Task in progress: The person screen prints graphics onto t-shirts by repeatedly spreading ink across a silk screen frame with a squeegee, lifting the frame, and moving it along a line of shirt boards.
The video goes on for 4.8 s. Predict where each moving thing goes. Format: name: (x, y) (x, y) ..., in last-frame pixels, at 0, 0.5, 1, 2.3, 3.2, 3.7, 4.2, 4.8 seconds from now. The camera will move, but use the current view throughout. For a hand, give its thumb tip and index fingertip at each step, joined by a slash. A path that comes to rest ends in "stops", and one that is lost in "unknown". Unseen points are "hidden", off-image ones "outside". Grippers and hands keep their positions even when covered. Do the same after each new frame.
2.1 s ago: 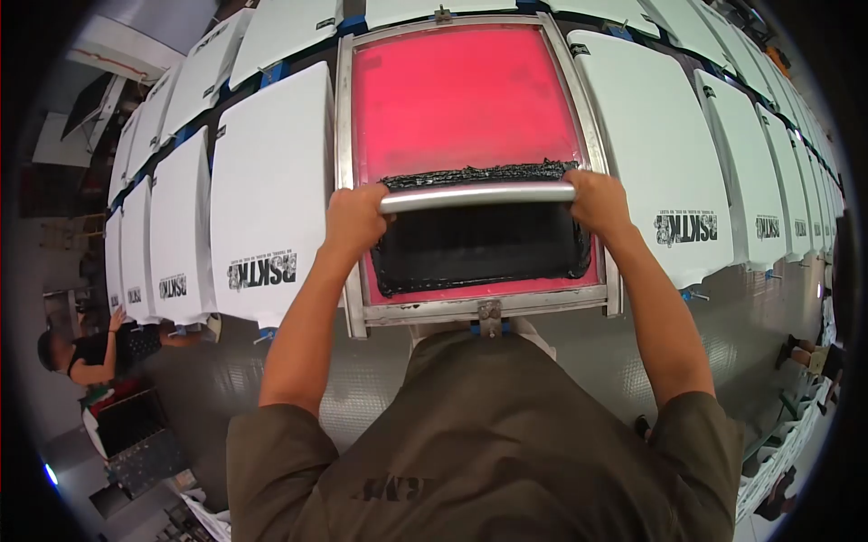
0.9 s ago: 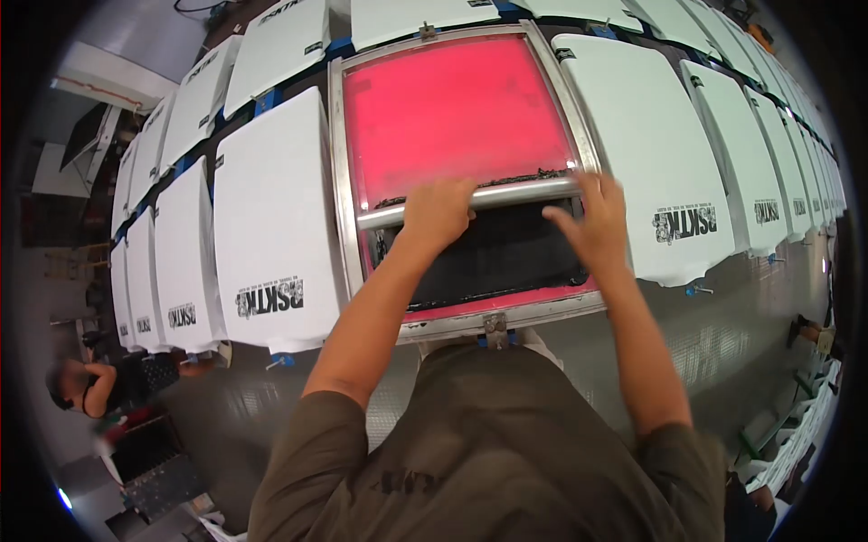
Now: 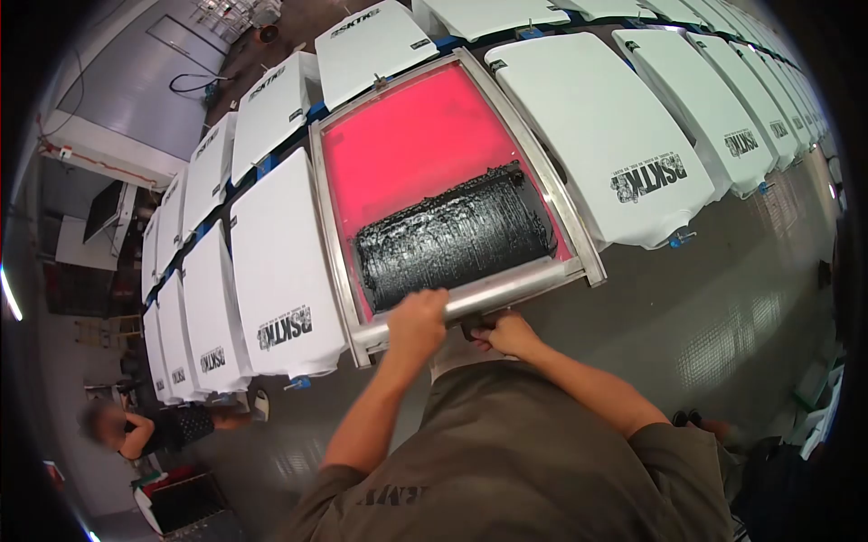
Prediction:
pink silk screen in metal frame: (441, 194) (435, 188) (434, 184) (609, 125) stops
aluminium-handled squeegee: (468, 298) (423, 196) (425, 202) (623, 112) (649, 152) (663, 168) (681, 195) (683, 202)
left hand: (438, 308)/(443, 296) (389, 227)/(384, 202) (343, 250)/(321, 228) (564, 135)/(550, 133) (594, 167)/(600, 155) (615, 195)/(621, 180) (630, 224)/(634, 213) (630, 223)/(632, 216)
right hand: (474, 332)/(472, 329) (491, 329)/(499, 328) (577, 205)/(578, 224) (714, 144)/(709, 164) (687, 144)/(680, 136) (699, 159)/(693, 149) (718, 177)/(712, 171) (716, 178)/(712, 176)

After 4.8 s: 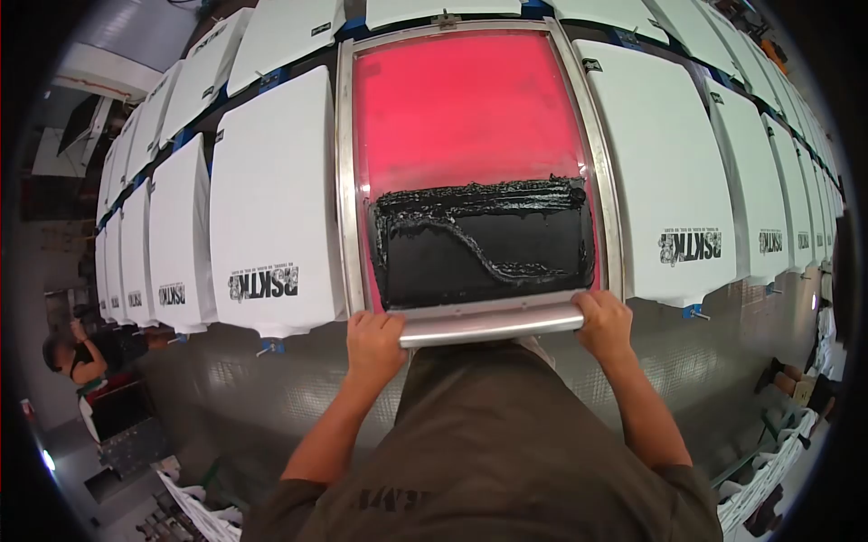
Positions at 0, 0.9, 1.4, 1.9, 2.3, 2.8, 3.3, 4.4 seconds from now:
pink silk screen in metal frame: (471, 163) (471, 163) (475, 165) (483, 172) (481, 175) (477, 167) (631, 168) (662, 174)
aluminium-handled squeegee: (490, 322) (477, 198) (488, 195) (505, 298) (489, 188) (479, 187) (673, 184) (696, 186)
left hand: (394, 324)/(398, 319) (445, 217)/(439, 191) (473, 211)/(470, 187) (480, 311)/(490, 293) (453, 215)/(458, 178) (364, 210)/(352, 183) (568, 178)/(559, 160) (648, 187)/(626, 171)
right hand: (585, 302)/(578, 299) (569, 207)/(584, 172) (487, 348)/(489, 351) (492, 354)/(493, 355) (502, 360)/(510, 355) (632, 258)/(614, 270) (739, 274)/(721, 287) (747, 245)/(735, 254)

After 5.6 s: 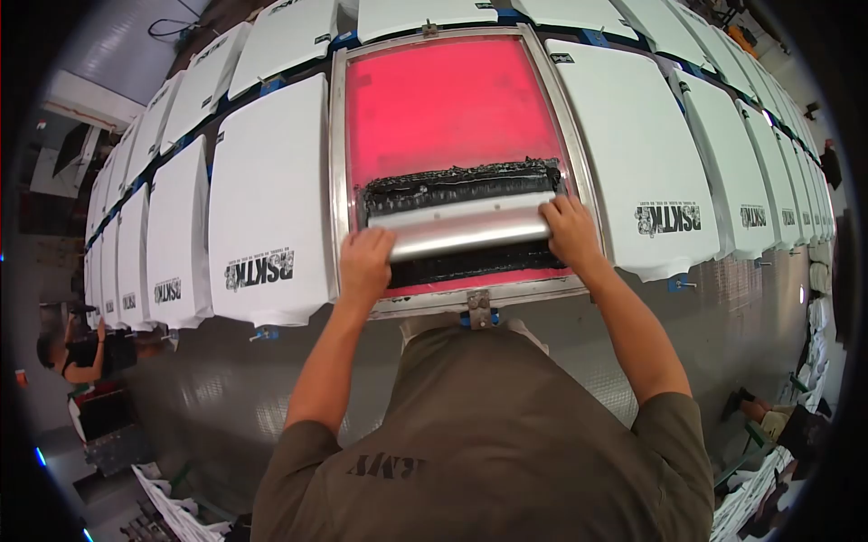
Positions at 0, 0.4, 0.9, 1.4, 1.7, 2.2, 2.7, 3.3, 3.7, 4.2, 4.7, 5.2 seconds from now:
pink silk screen in metal frame: (456, 160) (456, 160) (456, 160) (456, 160) (456, 160) (456, 160) (460, 153) (457, 157) (455, 157) (471, 155) (636, 154) (638, 156)
aluminium-handled squeegee: (469, 226) (468, 278) (461, 190) (467, 195) (471, 260) (459, 161) (472, 203) (473, 188) (460, 175) (481, 175) (668, 164) (667, 160)
left hand: (378, 248)/(391, 232) (371, 292)/(386, 277) (371, 215)/(373, 211) (372, 220)/(378, 217) (380, 272)/(387, 264) (449, 180)/(447, 156) (450, 210)/(456, 200) (451, 205)/(457, 188) (363, 201)/(350, 173) (364, 207)/(349, 167) (592, 160)/(580, 147) (614, 164)/(590, 145)
right hand: (557, 223)/(546, 210) (567, 265)/(551, 248) (556, 192)/(547, 182) (561, 196)/(552, 188) (566, 249)/(559, 241) (522, 248)/(535, 240) (476, 322)/(479, 321) (483, 327)/(485, 323) (586, 246)/(593, 247) (629, 233)/(616, 247) (738, 233)/(722, 245) (732, 216)/(719, 229)

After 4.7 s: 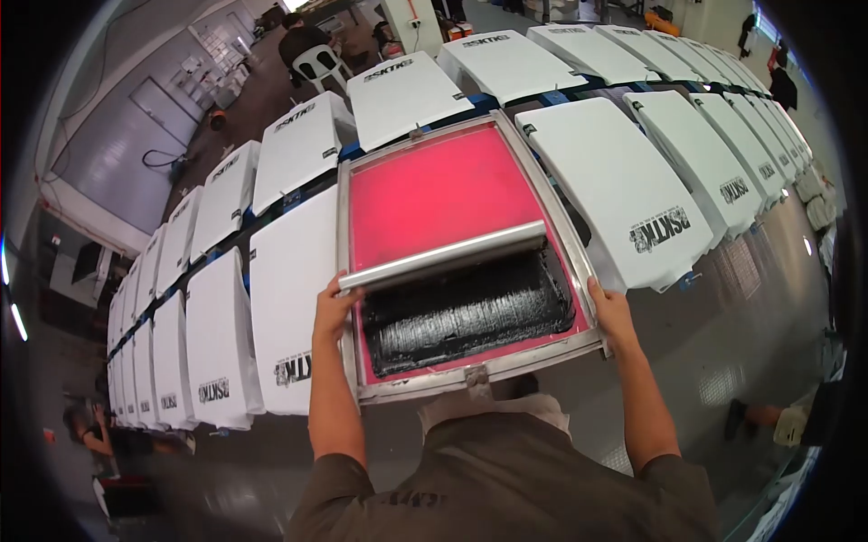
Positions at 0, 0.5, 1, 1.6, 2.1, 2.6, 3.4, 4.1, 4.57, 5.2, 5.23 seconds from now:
pink silk screen in metal frame: (454, 247) (465, 245) (467, 245) (464, 241) (464, 241) (464, 241) (464, 241) (469, 239) (474, 241) (467, 231) (468, 230)
aluminium-handled squeegee: (443, 256) (465, 245) (471, 255) (485, 298) (497, 338) (500, 341) (473, 254) (470, 249) (511, 338) (472, 244) (466, 247)
left hand: (359, 291)/(356, 280) (393, 281)/(377, 269) (397, 289)/(388, 281) (411, 335)/(419, 318) (416, 367)/(422, 356) (415, 362)/(419, 355) (404, 291)/(402, 281) (458, 261)/(453, 247) (486, 348)/(492, 334) (405, 284)/(391, 256) (401, 286)/(384, 261)
right hand: (591, 280)/(586, 300) (595, 256)/(597, 276) (593, 261)/(596, 277) (561, 276)/(551, 268) (576, 306)/(568, 302) (576, 300)/(566, 296) (547, 237)/(541, 228) (511, 370)/(510, 376) (513, 372)/(511, 371) (582, 292)/(590, 294) (595, 277)/(606, 277)

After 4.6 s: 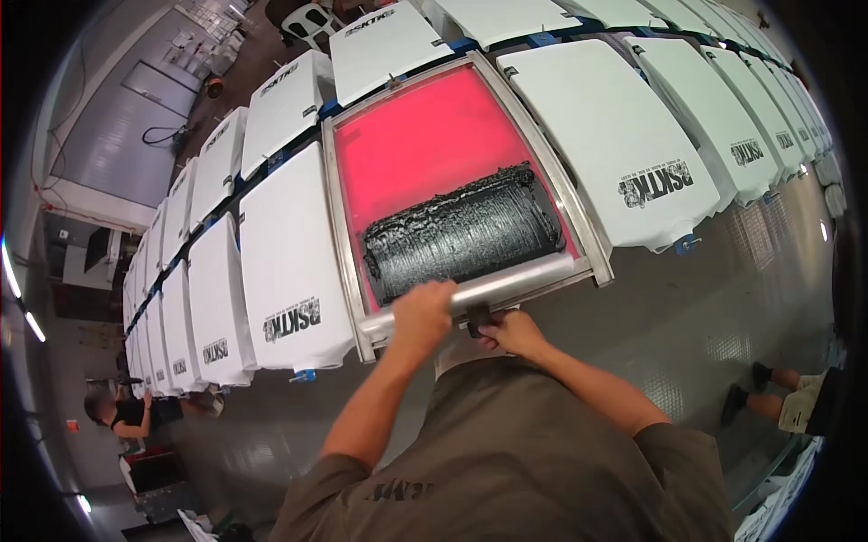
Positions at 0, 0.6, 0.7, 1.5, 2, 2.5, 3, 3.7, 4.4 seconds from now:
pink silk screen in metal frame: (448, 190) (436, 180) (438, 180) (610, 135) stops
aluminium-handled squeegee: (472, 294) (437, 194) (431, 197) (619, 130) (630, 116) (631, 130) (654, 152) (664, 160) (671, 173)
left hand: (445, 304)/(451, 289) (369, 238)/(355, 211) (365, 241)/(348, 217) (543, 155)/(514, 137) (578, 141)/(559, 136) (582, 150)/(560, 141) (603, 173)/(607, 164) (613, 181)/(616, 176) (617, 192)/(618, 184)
right hand: (480, 328)/(480, 327) (551, 247)/(563, 250) (568, 232)/(583, 232) (726, 178)/(717, 196) (722, 157)/(716, 177) (718, 161)/(713, 174) (693, 147)/(688, 137) (704, 152)/(700, 150) (710, 159)/(706, 155)

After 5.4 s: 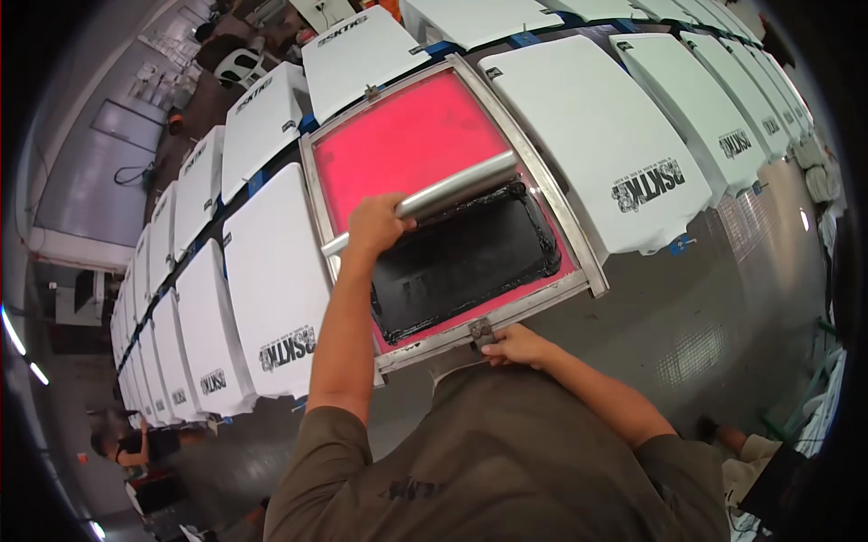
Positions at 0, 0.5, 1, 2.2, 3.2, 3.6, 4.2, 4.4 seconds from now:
pink silk screen in metal frame: (431, 206) (437, 209) (435, 202) (611, 129) stops
aluminium-handled squeegee: (425, 202) (482, 321) (427, 213) (626, 124) (626, 133) (645, 145) (644, 118) (655, 128)
left hand: (414, 225)/(406, 207) (454, 332)/(460, 316) (397, 243)/(393, 218) (559, 152)/(543, 145) (577, 159)/(557, 148) (595, 170)/(598, 155) (596, 133)/(598, 122) (600, 126)/(606, 119)
right hand: (480, 348)/(483, 351) (482, 349)/(482, 348) (495, 351)/(507, 348) (720, 165)/(712, 184) (703, 159)/(701, 163) (684, 135)/(676, 125) (683, 111)/(673, 102) (696, 135)/(689, 124)

